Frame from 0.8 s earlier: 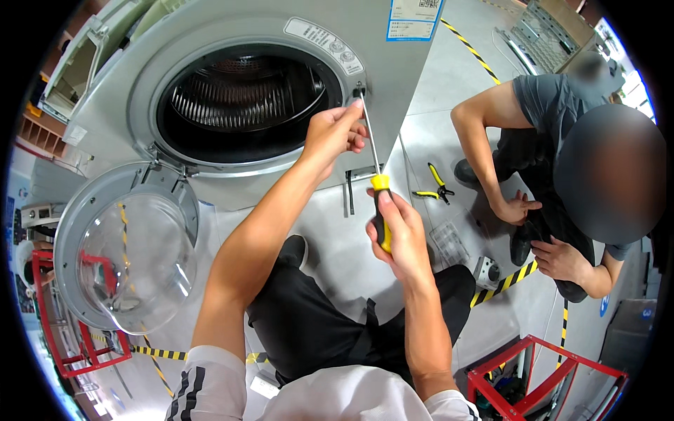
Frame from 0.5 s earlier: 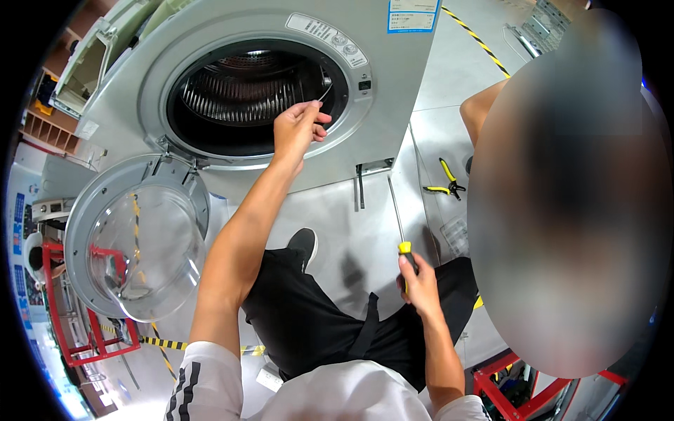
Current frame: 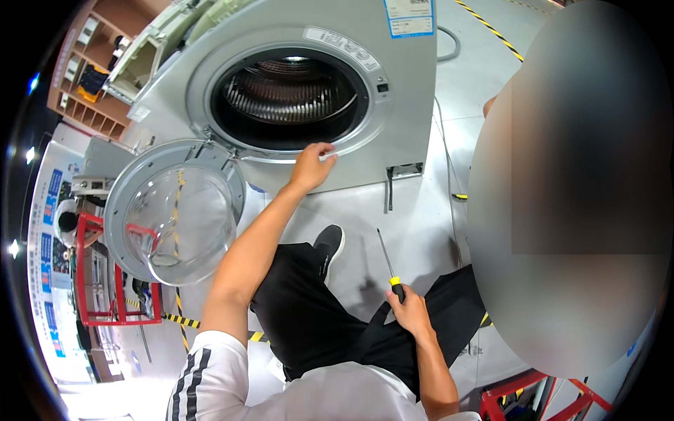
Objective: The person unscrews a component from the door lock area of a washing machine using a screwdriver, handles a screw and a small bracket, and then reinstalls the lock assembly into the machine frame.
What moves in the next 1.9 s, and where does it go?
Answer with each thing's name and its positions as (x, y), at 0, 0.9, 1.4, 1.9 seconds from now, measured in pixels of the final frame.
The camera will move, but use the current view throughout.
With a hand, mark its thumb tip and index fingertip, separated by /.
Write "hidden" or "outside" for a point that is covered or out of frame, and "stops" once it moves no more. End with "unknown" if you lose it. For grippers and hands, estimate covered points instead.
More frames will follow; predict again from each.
yellow and black screwdriver: (395, 281) (384, 288) (409, 267) (403, 251)
left hand: (334, 157)/(331, 149) (288, 89)/(287, 85) (273, 55)/(279, 60) (278, 65)/(281, 67)
right hand: (390, 292)/(399, 288) (381, 301)/(387, 294) (403, 276)/(405, 280) (399, 262)/(411, 261)

